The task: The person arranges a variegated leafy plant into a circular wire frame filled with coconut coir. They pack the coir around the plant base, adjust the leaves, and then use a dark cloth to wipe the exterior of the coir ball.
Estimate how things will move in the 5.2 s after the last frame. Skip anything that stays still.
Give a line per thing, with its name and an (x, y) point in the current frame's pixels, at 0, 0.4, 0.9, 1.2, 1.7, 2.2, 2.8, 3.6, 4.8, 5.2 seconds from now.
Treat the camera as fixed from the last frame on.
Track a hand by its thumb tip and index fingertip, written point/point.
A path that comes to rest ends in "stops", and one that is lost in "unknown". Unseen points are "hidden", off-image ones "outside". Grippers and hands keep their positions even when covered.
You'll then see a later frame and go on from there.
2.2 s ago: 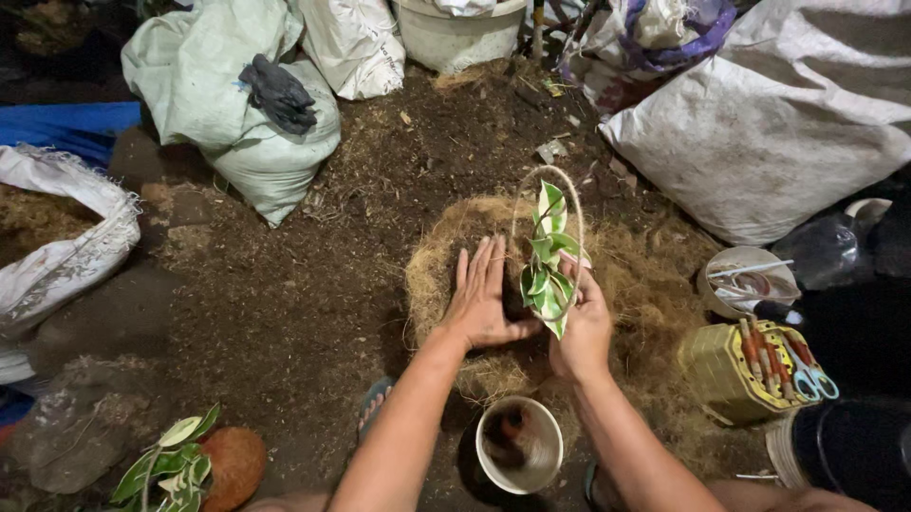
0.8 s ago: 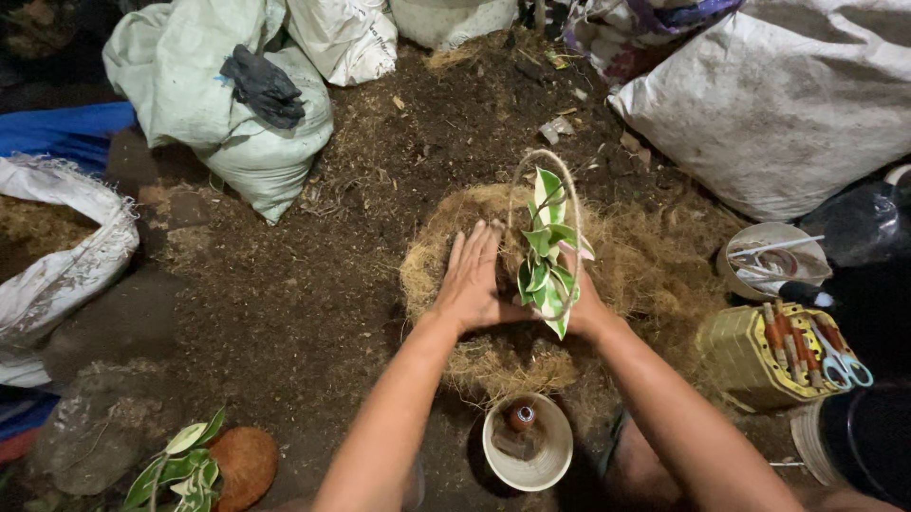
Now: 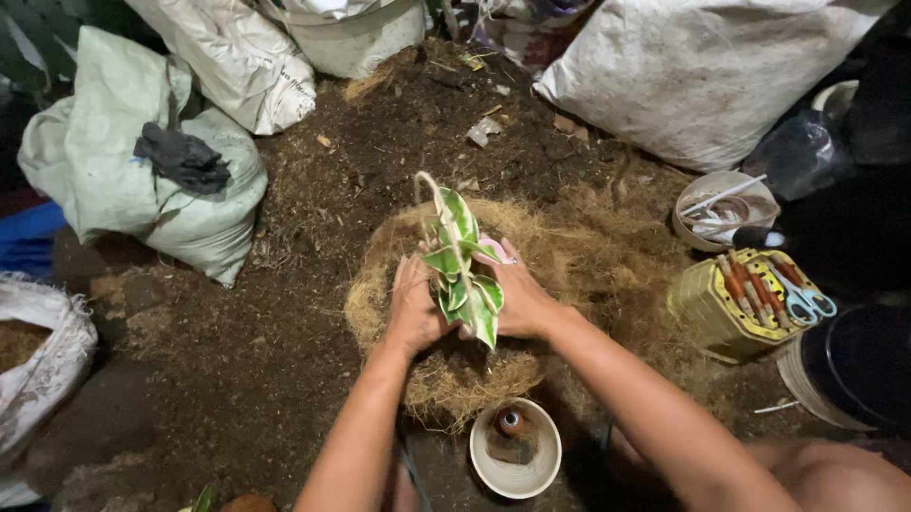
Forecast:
variegated plant with wire hoop: (463, 266) (459, 267) (462, 267) (461, 268) (453, 272) (443, 277) (452, 278) (457, 272) (497, 252) (492, 248)
coconut coir wrap: (448, 320) (454, 318) (454, 319) (454, 319) (455, 321) (466, 312) (461, 317) (440, 327) (439, 319) (428, 321)
left hand: (481, 310)/(447, 248) (471, 343)/(408, 249) (478, 318)/(428, 239) (472, 313)/(437, 239) (466, 282)/(461, 262) (427, 273)/(412, 262) (426, 270)/(428, 263) (472, 305)/(452, 258) (451, 326)/(412, 239) (368, 359)/(384, 350)
right hand: (461, 340)/(468, 243) (520, 230)/(502, 208) (484, 247)/(459, 245) (493, 262)/(476, 246) (528, 248)/(518, 224) (533, 269)/(528, 265) (508, 254)/(520, 239) (482, 275)/(480, 230) (452, 292)/(477, 296) (447, 289)/(464, 282)

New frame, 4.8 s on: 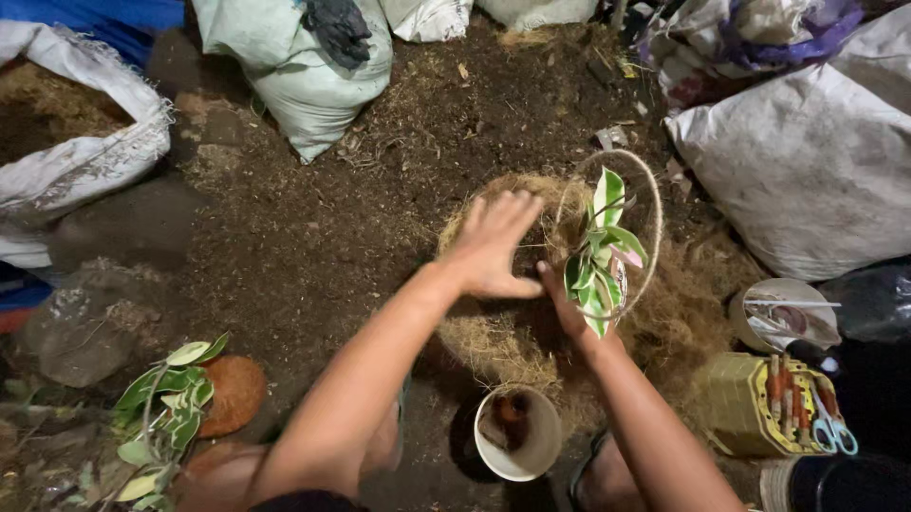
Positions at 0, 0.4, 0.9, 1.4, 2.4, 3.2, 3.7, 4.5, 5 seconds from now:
variegated plant with wire hoop: (602, 249) (603, 243) (605, 246) (600, 250) (605, 244) (597, 241) (606, 244) (625, 241) (622, 244)
coconut coir wrap: (520, 284) (511, 280) (526, 280) (536, 267) (538, 258) (527, 267) (535, 266) (543, 247) (549, 260)
left hand: (535, 296)/(535, 199) (427, 289)/(432, 289) (489, 264)/(472, 248) (526, 259)/(509, 234) (543, 274)/(531, 232) (393, 347)/(389, 346) (395, 354)/(388, 352) (562, 286)/(512, 268) (597, 342)/(544, 255)
right hand: (541, 266)/(558, 280) (540, 260)/(556, 262) (545, 265)/(562, 264) (547, 270)/(563, 265) (553, 274)/(555, 264) (535, 281)/(542, 270) (543, 281)/(545, 268) (579, 287)/(579, 259) (651, 251)/(600, 251)

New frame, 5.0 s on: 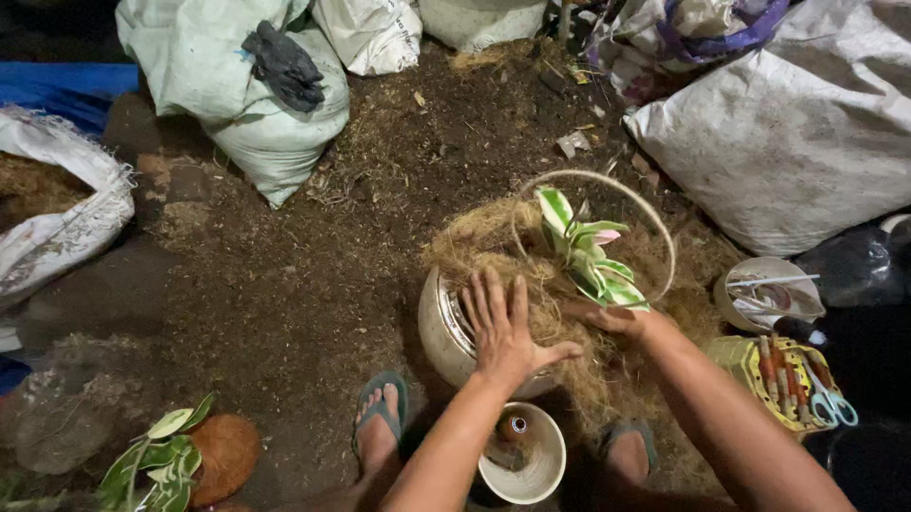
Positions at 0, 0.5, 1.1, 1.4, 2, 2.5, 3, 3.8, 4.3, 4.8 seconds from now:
variegated plant with wire hoop: (588, 252) (580, 245) (597, 268) (598, 272) (597, 286) (608, 287) (603, 290) (603, 274) (603, 280) (602, 283)
coconut coir wrap: (520, 277) (515, 274) (519, 310) (520, 309) (509, 318) (516, 322) (519, 328) (523, 312) (524, 316) (538, 322)
left hand: (577, 353)/(512, 274) (586, 336)/(506, 271) (450, 240)/(451, 237) (449, 190)/(488, 205) (493, 240)/(504, 228) (519, 236)/(537, 223) (521, 265)/(546, 258) (477, 360)/(437, 254) (468, 342)/(459, 229) (492, 344)/(488, 242)
right hand: (616, 255)/(568, 261) (552, 300)/(546, 265) (584, 279)/(565, 264) (587, 285)/(572, 267) (585, 304)/(574, 285) (585, 311)/(574, 291) (602, 281)/(606, 260) (592, 289)/(587, 270) (587, 293)/(582, 274) (574, 313)/(566, 296)

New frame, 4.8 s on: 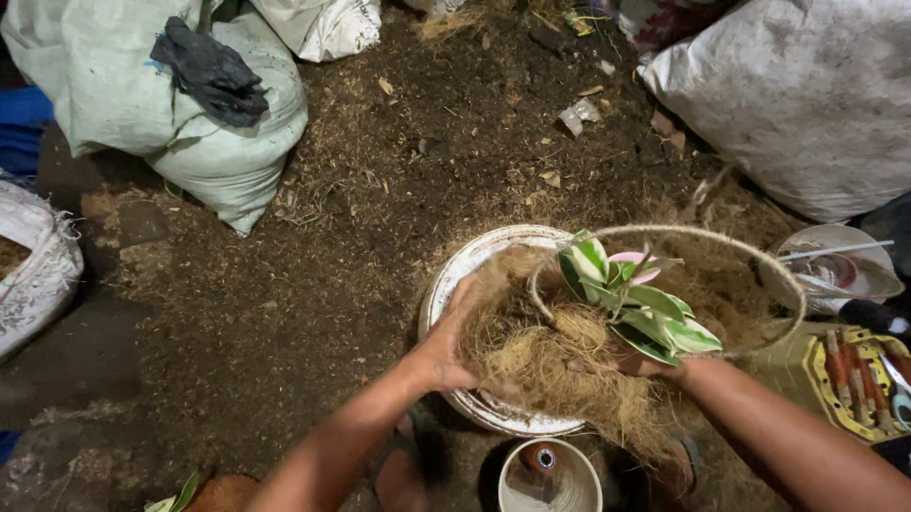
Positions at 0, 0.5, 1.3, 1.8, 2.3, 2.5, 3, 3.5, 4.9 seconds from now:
variegated plant with wire hoop: (629, 294) (620, 310) (596, 320) (584, 320) (564, 323) (561, 324) (549, 322) (497, 313) (544, 310)
coconut coir wrap: (555, 353) (564, 371) (563, 380) (559, 380) (552, 383) (550, 383) (557, 382) (551, 378) (535, 362)
left hand: (502, 393)/(488, 269) (501, 386)/(517, 259) (509, 376)/(501, 369) (536, 355)/(532, 276) (548, 352)/(549, 288) (546, 368)/(556, 298) (541, 370)/(557, 308) (497, 360)/(513, 316) (546, 366)/(552, 300)
right hand: (598, 331)/(587, 310) (591, 340)/(579, 318) (584, 327)/(575, 305) (594, 351)/(584, 331) (579, 343)/(572, 330) (580, 337)/(570, 321) (578, 345)/(566, 322) (660, 371)/(694, 297) (521, 395)/(540, 322)

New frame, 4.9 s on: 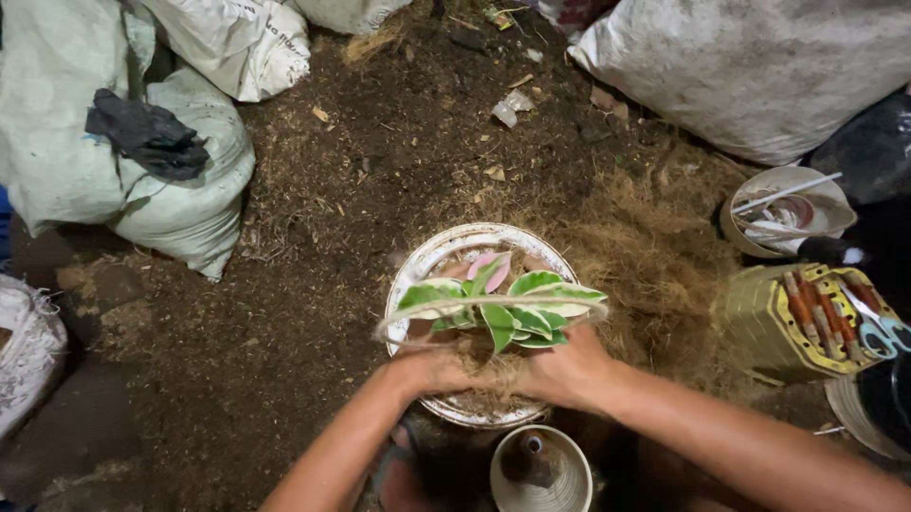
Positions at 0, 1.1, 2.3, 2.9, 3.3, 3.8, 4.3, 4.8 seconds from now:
variegated plant with wire hoop: (495, 303) (488, 310) (497, 299) (478, 306) (490, 310) (476, 313) (470, 306) (385, 249)
coconut coir wrap: (494, 356) (497, 363) (500, 359) (492, 361) (497, 362) (492, 367) (495, 361) (467, 325)
left hand: (509, 357)/(507, 291) (496, 331)/(490, 282) (498, 411)/(512, 326) (478, 350)/(492, 315) (484, 350)/(487, 303) (490, 341)/(484, 298) (479, 367)/(478, 337) (452, 327)/(438, 296)
right hand: (480, 390)/(489, 316) (532, 305)/(515, 263) (503, 391)/(541, 348) (514, 381)/(522, 334) (514, 369)/(518, 340) (548, 334)/(522, 309) (517, 331)/(499, 316) (673, 204)/(665, 231)

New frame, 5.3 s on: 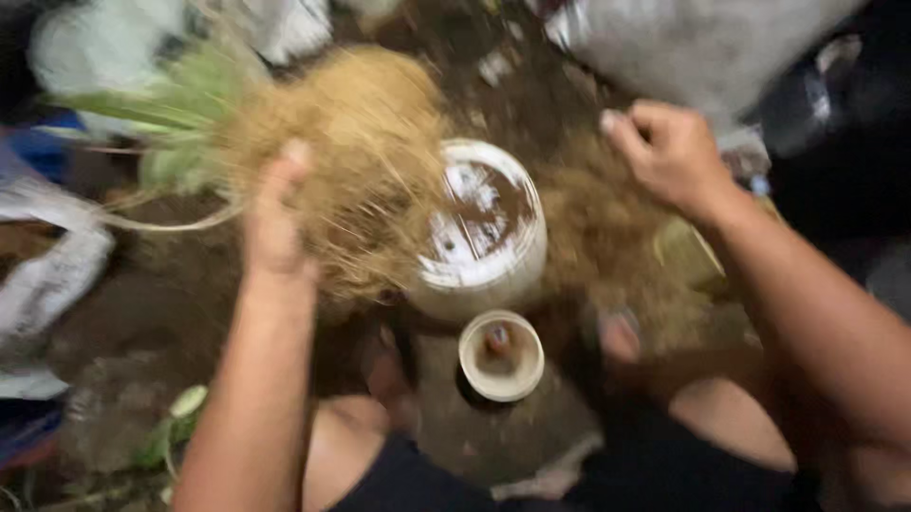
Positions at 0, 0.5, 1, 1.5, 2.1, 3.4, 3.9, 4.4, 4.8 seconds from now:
variegated plant with wire hoop: (171, 121) hidden hidden hidden hidden (232, 180) (190, 120) (258, 121) (139, 116)
coconut coir wrap: (342, 164) (188, 219) (191, 242) (224, 245) (248, 227) (415, 330) (383, 220) (377, 244) (354, 233)
left hand: (291, 151)/(301, 131) (107, 227)/(151, 191) (77, 217)/(119, 207) (84, 222)/(118, 218) (130, 203)/(126, 183) (363, 324)/(340, 215) (331, 221)/(333, 181) (362, 234)/(388, 215) (297, 234)/(290, 157)
right hand: (611, 122)/(636, 146) (601, 174)/(601, 160) (540, 267)/(544, 263) (495, 327)/(485, 322) (500, 292)/(495, 291) (358, 200)/(308, 188) (471, 186)/(457, 169) (440, 118)/(436, 121) (437, 326)/(426, 318)

